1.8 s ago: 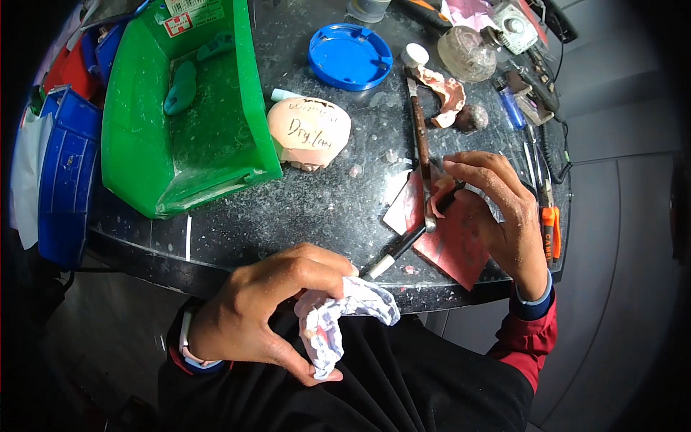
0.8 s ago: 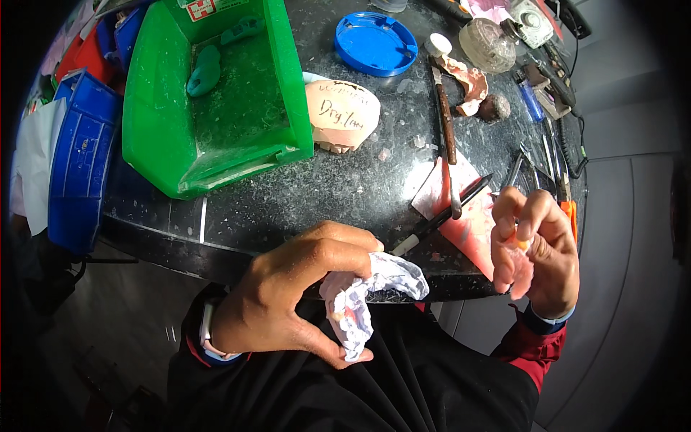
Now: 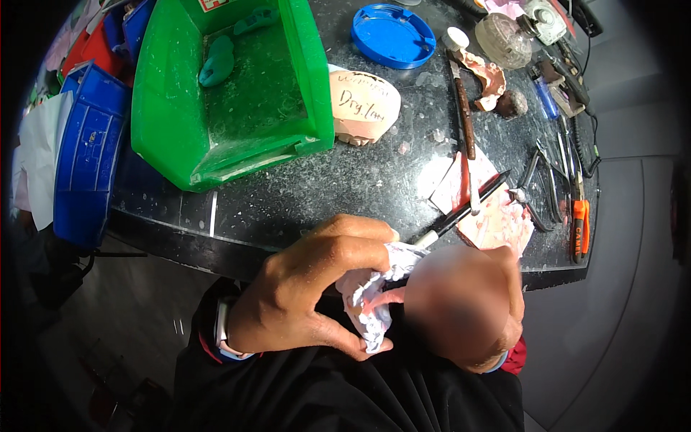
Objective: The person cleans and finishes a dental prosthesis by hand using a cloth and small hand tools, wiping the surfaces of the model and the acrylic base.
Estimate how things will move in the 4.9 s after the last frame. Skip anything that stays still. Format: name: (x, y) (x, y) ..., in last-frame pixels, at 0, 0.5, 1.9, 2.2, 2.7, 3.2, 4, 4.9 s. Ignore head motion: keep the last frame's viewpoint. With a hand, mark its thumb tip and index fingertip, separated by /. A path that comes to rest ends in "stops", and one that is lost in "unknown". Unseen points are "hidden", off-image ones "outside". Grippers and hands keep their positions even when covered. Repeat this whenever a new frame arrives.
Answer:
pale blue plaster dental model: (373, 283) (371, 285) (398, 293) (393, 288) (389, 275) (383, 276) (393, 279) (397, 288)
pink acrylic partial denture: (389, 297) (387, 284) (421, 300) (417, 290) (395, 282) (396, 278) (416, 275) (419, 283)
left hand: (380, 351)/(384, 269) (384, 350)/(383, 265) (369, 356)/(394, 301) (386, 357)/(387, 275) (384, 354)/(386, 266) (381, 353)/(385, 252) (384, 351)/(394, 265) (382, 353)/(386, 306)
right hand: (406, 299)/(425, 276) (400, 283)/(418, 262) (395, 314)/(417, 259) (383, 304)/(432, 248) (388, 288)/(426, 261) (371, 284)/(424, 260) (366, 299)/(396, 244) (399, 314)/(436, 250)

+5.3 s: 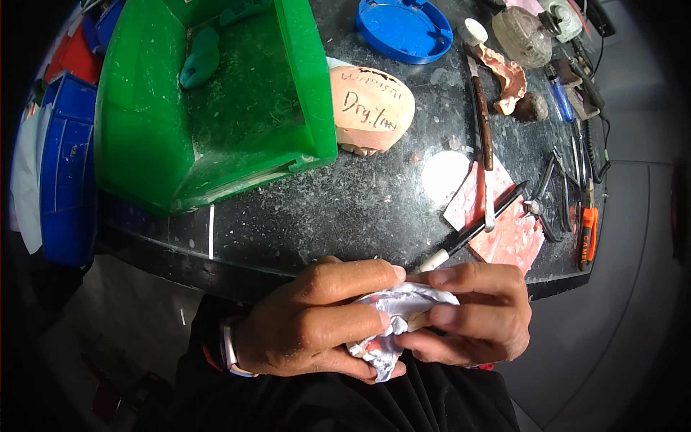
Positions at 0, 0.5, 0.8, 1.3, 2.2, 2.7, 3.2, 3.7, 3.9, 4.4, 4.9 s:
pale blue plaster dental model: (396, 313) (388, 310) (392, 310) (394, 310) (388, 319) (391, 310) (389, 311) (390, 312) (386, 319) stops
pink acrylic partial denture: (417, 322) (407, 317) (412, 319) (414, 317) (470, 248) (494, 211) stops
left hand: (380, 372)/(388, 332) (385, 376)/(380, 319) (388, 373)/(384, 313) (379, 364)/(398, 315) (382, 375)/(388, 336) (388, 375)/(379, 330) (379, 374)/(374, 327) (381, 367)/(382, 324) (373, 364)/(386, 323) (378, 376)/(387, 326) (378, 384)/(377, 317)
right hand: (395, 343)/(431, 308) (411, 331)/(417, 309) (395, 324)/(418, 302) (393, 329)/(420, 307) (391, 341)/(404, 310) (466, 284)/(513, 275) (400, 325)/(432, 298) (394, 312)/(427, 296) (387, 315)/(405, 295) (379, 335)/(410, 306) (406, 313)/(425, 293)

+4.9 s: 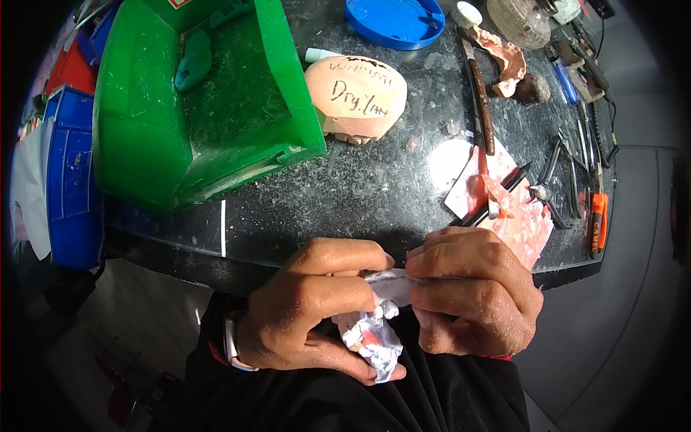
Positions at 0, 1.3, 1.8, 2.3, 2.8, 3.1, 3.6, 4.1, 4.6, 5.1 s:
pale blue plaster dental model: (380, 311) (342, 213) stops
small metal wire clasp: hidden (467, 375) (486, 413) outside outside outside (426, 430) (420, 420) (422, 410) (435, 369)
small dark metal pliers: (572, 168) (572, 168) (565, 152) (537, 285) outside outside (425, 427) (420, 419) (463, 381) (566, 171)
left hand: (381, 377)/(376, 309) (458, 364)/(449, 367) (477, 405)/(471, 403) (458, 431)/(471, 429) outside outside (420, 431)/(419, 428) (417, 410)/(415, 418) (408, 393)/(409, 400) (405, 372)/(413, 366)
right hand: (406, 305)/(424, 284) (555, 217)/(571, 215) (569, 176)/(580, 173) (516, 394)/(500, 368) (426, 420)/(410, 406) (419, 418)/(403, 403) (411, 416)/(394, 404) (406, 409)/(392, 391) (462, 386)/(467, 359) (585, 228)/(590, 218)

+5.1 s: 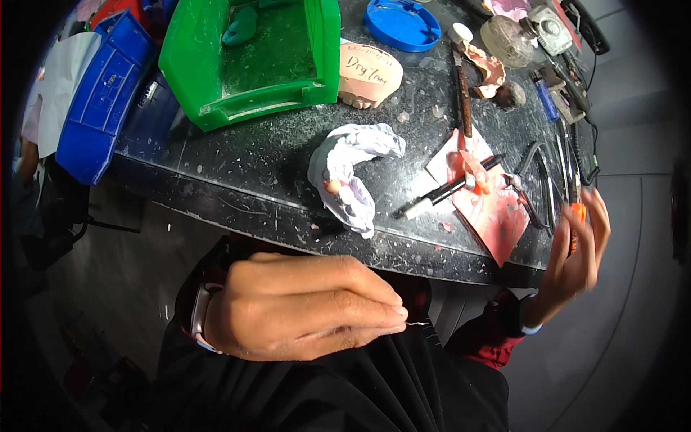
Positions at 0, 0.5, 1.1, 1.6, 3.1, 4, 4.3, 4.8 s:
pale blue plaster dental model: (343, 168) (343, 168) (388, 186) (395, 194) (381, 198) (386, 204) (381, 210) (377, 205)
small metal wire clasp: (417, 324) (413, 285) hidden hidden hidden hidden hidden hidden
left hand: (384, 329)/(394, 313) (376, 293)/(382, 259) (405, 254)/(388, 135) (395, 244)/(391, 198) (384, 247)/(378, 203) (393, 252)/(378, 204) (393, 258)/(379, 209) (399, 265)/(366, 187)
right hand: (563, 218)/(567, 211) (422, 292)/(441, 284) (417, 209)/(424, 172) (412, 191)/(428, 185) (390, 219)/(388, 196) (390, 224)/(405, 192) (394, 228)/(403, 197) (398, 235)/(402, 199)

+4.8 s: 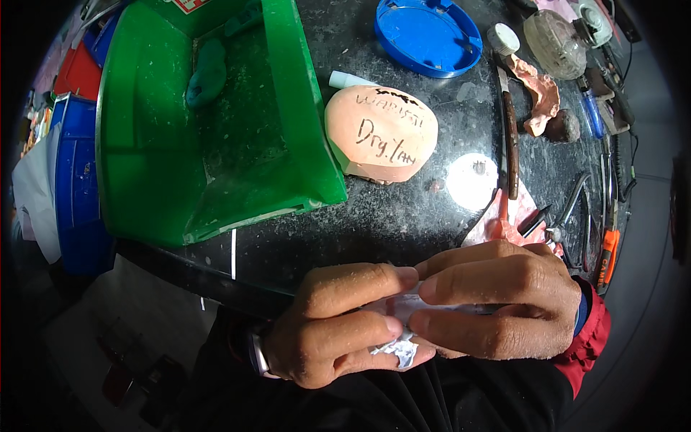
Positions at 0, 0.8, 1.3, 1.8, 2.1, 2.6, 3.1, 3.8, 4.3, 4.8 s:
pale blue plaster dental model: (403, 318) (403, 317) (396, 305) (393, 313) (389, 316) (378, 325) (382, 324) (426, 294) stops
pink acrylic partial denture: (506, 232) (506, 232) (506, 232) (516, 244) (549, 197) (564, 183) (553, 209) (443, 285) (455, 287) (459, 285)
left hand: (423, 347)/(390, 320) (418, 346)/(392, 329) (418, 362)/(384, 307) (409, 375)/(392, 300) (407, 390)/(386, 300) (397, 417)/(379, 281) outside/(387, 262) (453, 352)/(419, 276) (447, 346)/(418, 292) (443, 340)/(415, 299)
right hand: (422, 338)/(428, 321) (415, 333)/(445, 306) (529, 237)/(542, 218) (522, 260)/(531, 241) (539, 216)/(558, 178) (564, 217)/(548, 161) (551, 218)/(567, 150) (438, 300)/(460, 261) (444, 326)/(448, 244) (442, 327)/(445, 257)

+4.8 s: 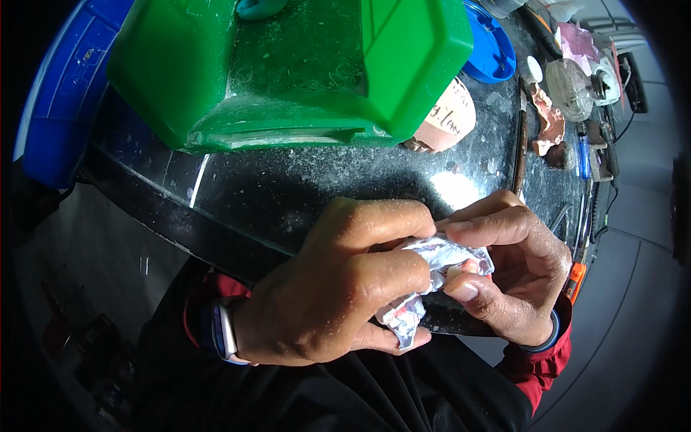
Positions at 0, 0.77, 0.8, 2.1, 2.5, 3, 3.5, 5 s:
pale blue plaster dental model: (426, 270) (431, 278) (431, 278) (428, 258) (416, 260) (410, 271) (412, 273) (420, 267)
pink acrylic partial denture: (459, 270) hidden hidden (453, 276) (442, 287) (435, 299) (434, 296) hidden
left hand: (421, 333)/(426, 271) (425, 338)/(435, 293) (426, 337)/(436, 293) (386, 294)/(385, 228) (385, 291)/(409, 263) (395, 307)/(426, 297) (405, 321)/(385, 280) (404, 321)/(399, 289)
right hand: (446, 308)/(452, 236) (456, 326)/(450, 284) (456, 326)/(450, 285) (437, 298)/(470, 245) (431, 304)/(461, 254) (425, 316)/(469, 273) (429, 315)/(461, 278) (440, 301)/(431, 288)

